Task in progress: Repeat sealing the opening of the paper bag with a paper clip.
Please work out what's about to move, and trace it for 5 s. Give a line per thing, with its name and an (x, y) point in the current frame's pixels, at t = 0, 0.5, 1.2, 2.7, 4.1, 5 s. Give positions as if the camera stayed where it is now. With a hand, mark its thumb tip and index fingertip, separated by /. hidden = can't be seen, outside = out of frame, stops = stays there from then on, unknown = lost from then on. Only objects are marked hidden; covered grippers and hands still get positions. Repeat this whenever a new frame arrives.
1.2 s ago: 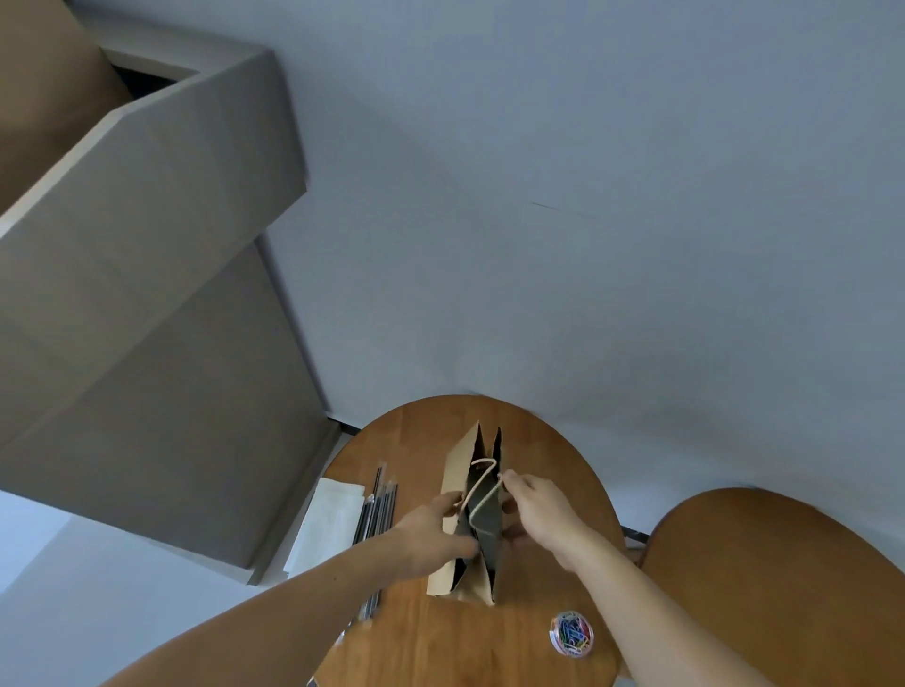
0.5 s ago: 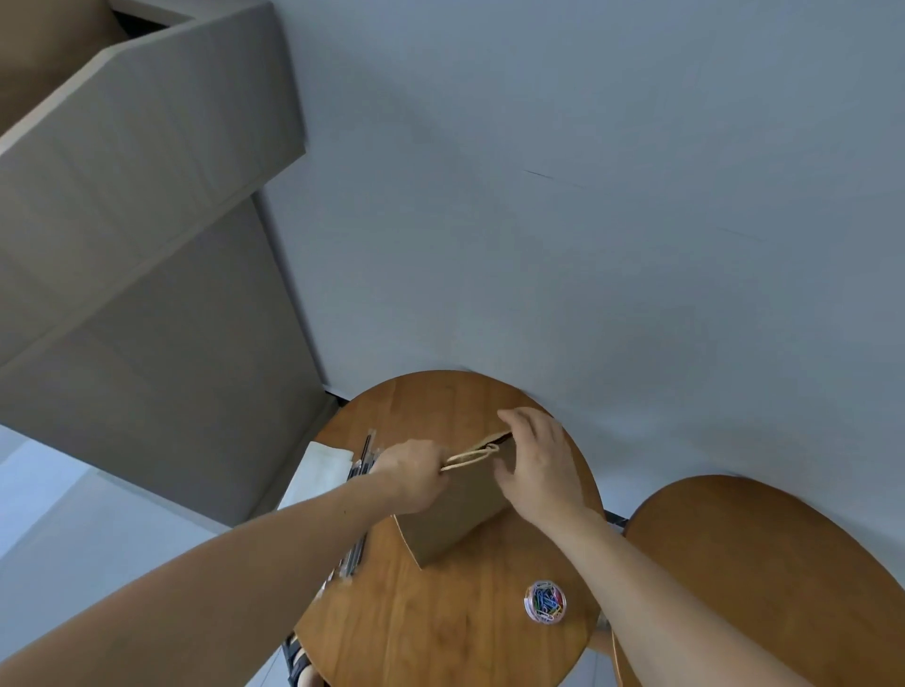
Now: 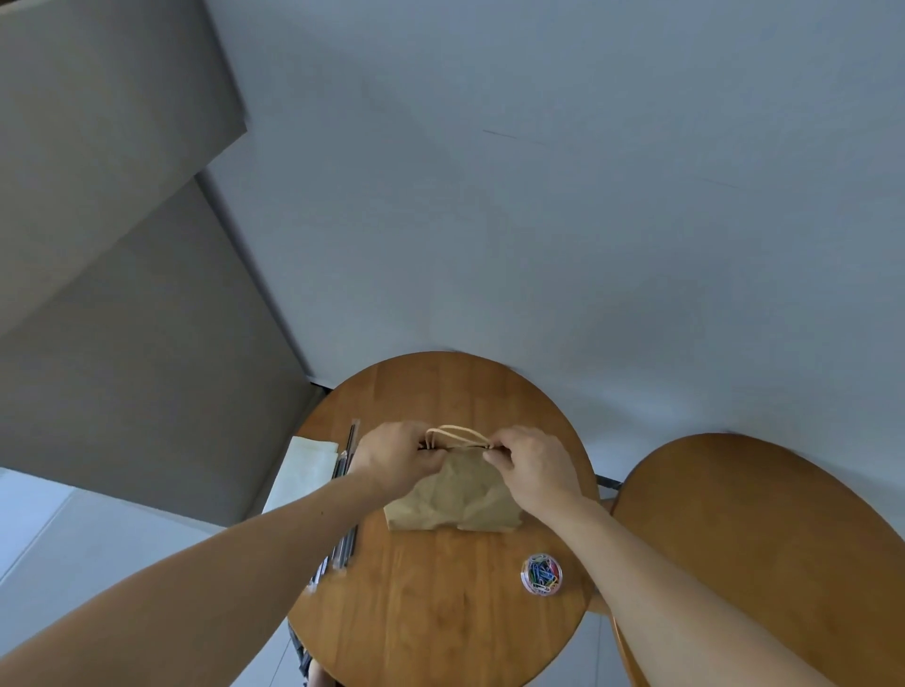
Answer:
brown paper bag with handles: (454, 490) (467, 481) (474, 486) (455, 492) (452, 489) (459, 490)
right hand: (485, 447)/(488, 447) (561, 480)/(549, 487) (541, 565)/(540, 579) (471, 436)/(468, 438) (457, 431)/(452, 428) (459, 444)/(466, 446)

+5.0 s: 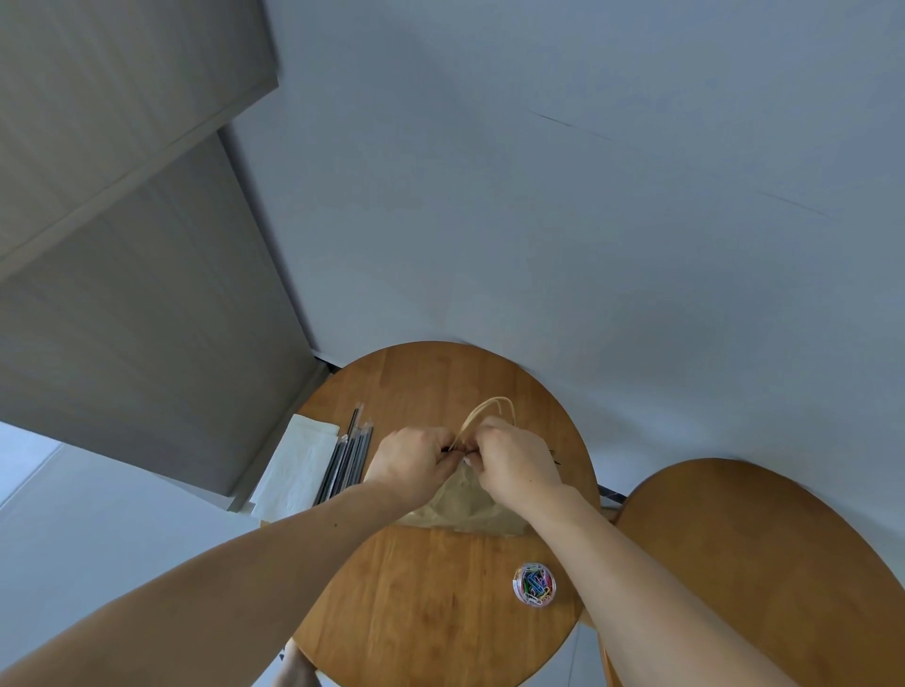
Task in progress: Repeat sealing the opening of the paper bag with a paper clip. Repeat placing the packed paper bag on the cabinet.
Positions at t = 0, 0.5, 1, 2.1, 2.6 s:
left hand: (454, 448)/(448, 461) (393, 484)/(395, 425) (386, 463)/(382, 479) unknown
right hand: (469, 448)/(476, 450) (533, 484)/(555, 431) (535, 471)/(536, 474) unknown

